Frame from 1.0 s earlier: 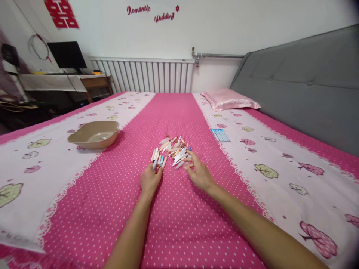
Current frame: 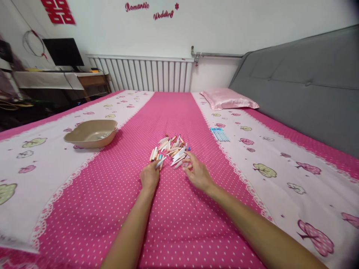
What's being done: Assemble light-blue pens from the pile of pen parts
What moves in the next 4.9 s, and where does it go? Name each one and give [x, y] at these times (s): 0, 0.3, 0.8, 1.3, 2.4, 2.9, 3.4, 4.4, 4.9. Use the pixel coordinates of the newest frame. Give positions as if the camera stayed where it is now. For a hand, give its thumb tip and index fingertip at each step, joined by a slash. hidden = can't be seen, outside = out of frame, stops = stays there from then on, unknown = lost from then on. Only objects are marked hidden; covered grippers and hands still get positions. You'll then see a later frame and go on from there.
pale blue pen barrel: [157, 164] [158, 163] [155, 162] [154, 166] [176, 171] [176, 171] [176, 171] [176, 190] [175, 190]
bright blue pen upper section: [160, 158] [160, 158] [158, 157] [165, 157] [187, 154] [183, 157] [182, 157] [177, 163] [176, 162]
right hand: [185, 168]/[184, 151] [185, 168]/[184, 151] [184, 168]/[184, 151] [182, 166]/[181, 154] [183, 160]/[183, 159] [180, 164]/[180, 163] [179, 164]/[179, 163] [175, 170]/[179, 170] [175, 172]/[174, 165]

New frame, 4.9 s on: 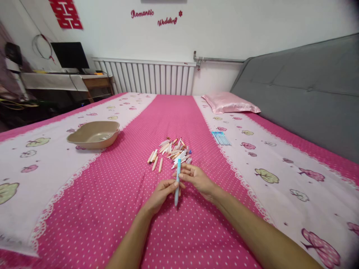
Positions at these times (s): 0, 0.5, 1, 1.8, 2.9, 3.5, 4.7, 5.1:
pale blue pen barrel: [177, 194] [178, 193] [177, 195] [178, 198] [178, 202] [179, 201] [175, 196] [174, 197]
left hand: [179, 182]/[184, 188] [180, 182]/[185, 189] [179, 183]/[184, 191] [182, 188]/[183, 194] [180, 188]/[186, 196] [182, 189]/[184, 196] [176, 184]/[179, 191] [177, 184]/[179, 193]
right hand: [177, 175]/[176, 168] [179, 171]/[176, 165] [177, 176]/[176, 168] [176, 182]/[177, 173] [177, 182]/[170, 176] [176, 184]/[173, 177] [185, 151]/[186, 150] [188, 151]/[188, 155]

